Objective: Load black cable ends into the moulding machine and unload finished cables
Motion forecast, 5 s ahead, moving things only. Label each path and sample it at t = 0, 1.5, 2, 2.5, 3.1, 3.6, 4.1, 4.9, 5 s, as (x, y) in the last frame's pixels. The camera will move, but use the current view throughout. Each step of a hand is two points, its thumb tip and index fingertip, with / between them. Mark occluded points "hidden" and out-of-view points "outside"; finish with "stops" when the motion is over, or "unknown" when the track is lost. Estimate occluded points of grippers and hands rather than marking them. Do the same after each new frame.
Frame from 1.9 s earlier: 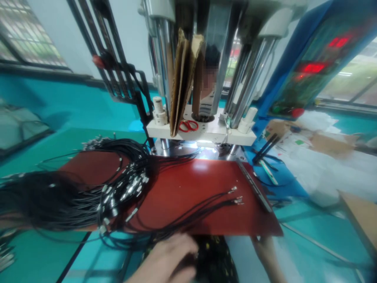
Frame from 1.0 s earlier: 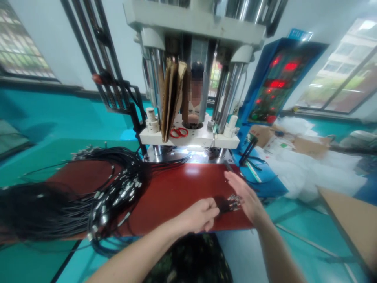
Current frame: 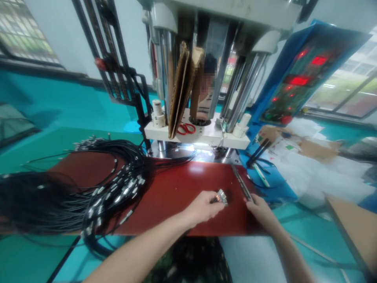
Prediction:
small bunch of black cables: (211, 202) (200, 218) (197, 216) (198, 219) (193, 215) (193, 215) (195, 217) stops
metal connector holder bar: (243, 185) (230, 190) (228, 190) (226, 191) (227, 190) (225, 189) (225, 191) (221, 189) (222, 189)
left hand: (226, 206)/(221, 207) (227, 205)/(223, 204) (221, 188)/(221, 195) (223, 197)/(220, 202) (215, 179)/(216, 186) (217, 181)/(218, 188) (221, 187)/(217, 192) (220, 188)/(216, 198) (219, 188)/(215, 197)
right hand: (246, 203)/(243, 200) (233, 200)/(226, 192) (231, 200)/(225, 193) (230, 201)/(227, 190) (232, 201)/(229, 190) (230, 201)/(227, 190) (230, 201)/(227, 191) (226, 201)/(223, 190) (225, 202)/(223, 190)

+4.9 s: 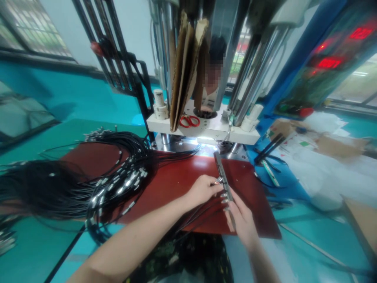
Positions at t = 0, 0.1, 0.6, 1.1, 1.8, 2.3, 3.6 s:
small bunch of black cables: (197, 214) (197, 214) (194, 214) (191, 212) (191, 211) (188, 212) (188, 202)
left hand: (224, 186)/(219, 195) (223, 185)/(218, 195) (215, 171)/(213, 177) (219, 178)/(214, 183) (216, 176)/(210, 180) (212, 170)/(208, 175) (193, 157)/(188, 150)
right hand: (230, 200)/(228, 188) (229, 200)/(227, 188) (233, 201)/(230, 189) (227, 201)/(225, 188) (231, 201)/(228, 189) (228, 200)/(225, 188) (222, 201)/(222, 199)

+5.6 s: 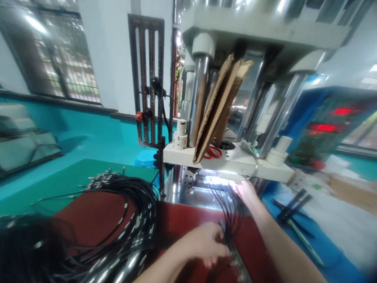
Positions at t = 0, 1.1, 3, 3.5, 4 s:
metal connector holder bar: (237, 258) (237, 258) (255, 266) (256, 263) (258, 259)
metal connector holder bar: (219, 181) (298, 280) (270, 264) (269, 263) (267, 262)
small bunch of black cables: (226, 220) outside hidden hidden hidden
left hand: (228, 254)/(225, 252) (263, 258)/(266, 276) unknown
right hand: (239, 171)/(234, 173) outside/(318, 279) outside unknown

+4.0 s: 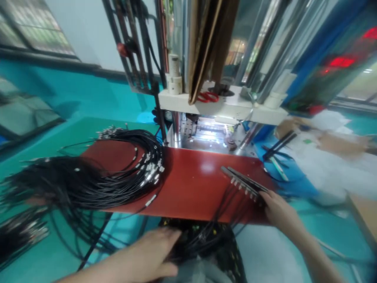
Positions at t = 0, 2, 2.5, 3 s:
small bunch of black cables: (219, 216) (211, 153) stops
metal connector holder bar: (243, 183) (213, 126) stops
metal connector holder bar: (249, 180) (234, 171) stops
left hand: (178, 232)/(176, 232) (206, 137)/(206, 130) (207, 135)/(216, 130) (212, 133)/(218, 131)
right hand: (269, 204)/(258, 193) (225, 134)/(222, 132) (223, 136)/(220, 133) (225, 137)/(220, 134)

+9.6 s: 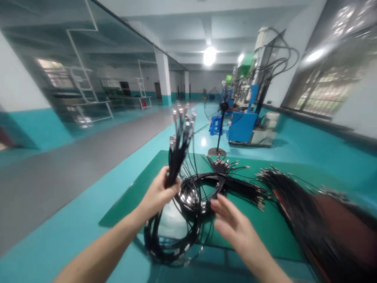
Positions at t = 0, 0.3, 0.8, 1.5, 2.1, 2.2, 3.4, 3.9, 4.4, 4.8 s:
large bundle of black cables: (168, 193) (269, 231) hidden hidden hidden hidden hidden hidden hidden hidden
left hand: (179, 187)/(178, 177) (263, 247)/(264, 235) unknown
right hand: (219, 222)/(217, 198) (317, 189)/(307, 182) unknown

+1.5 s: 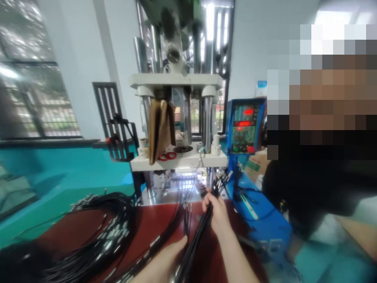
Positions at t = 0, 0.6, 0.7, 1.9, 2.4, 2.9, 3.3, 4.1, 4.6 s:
large bundle of black cables: (199, 232) (207, 235) (207, 235) (233, 234) (234, 231) (232, 230) (230, 228) (225, 230) (224, 232)
left hand: (190, 236)/(194, 256) (197, 242)/(195, 254) (197, 242)/(195, 254) (231, 207)/(228, 211) (230, 195)/(228, 200) (230, 185)/(227, 188) (221, 187)/(219, 191) (218, 189)/(217, 192) (218, 190)/(217, 193)
right hand: (208, 193)/(209, 190) (216, 198)/(218, 194) (217, 198)/(218, 195) (239, 197)/(237, 194) (237, 195)/(238, 202) (232, 197)/(233, 201) (228, 198)/(229, 203) (222, 199)/(225, 203) (221, 199)/(224, 204)

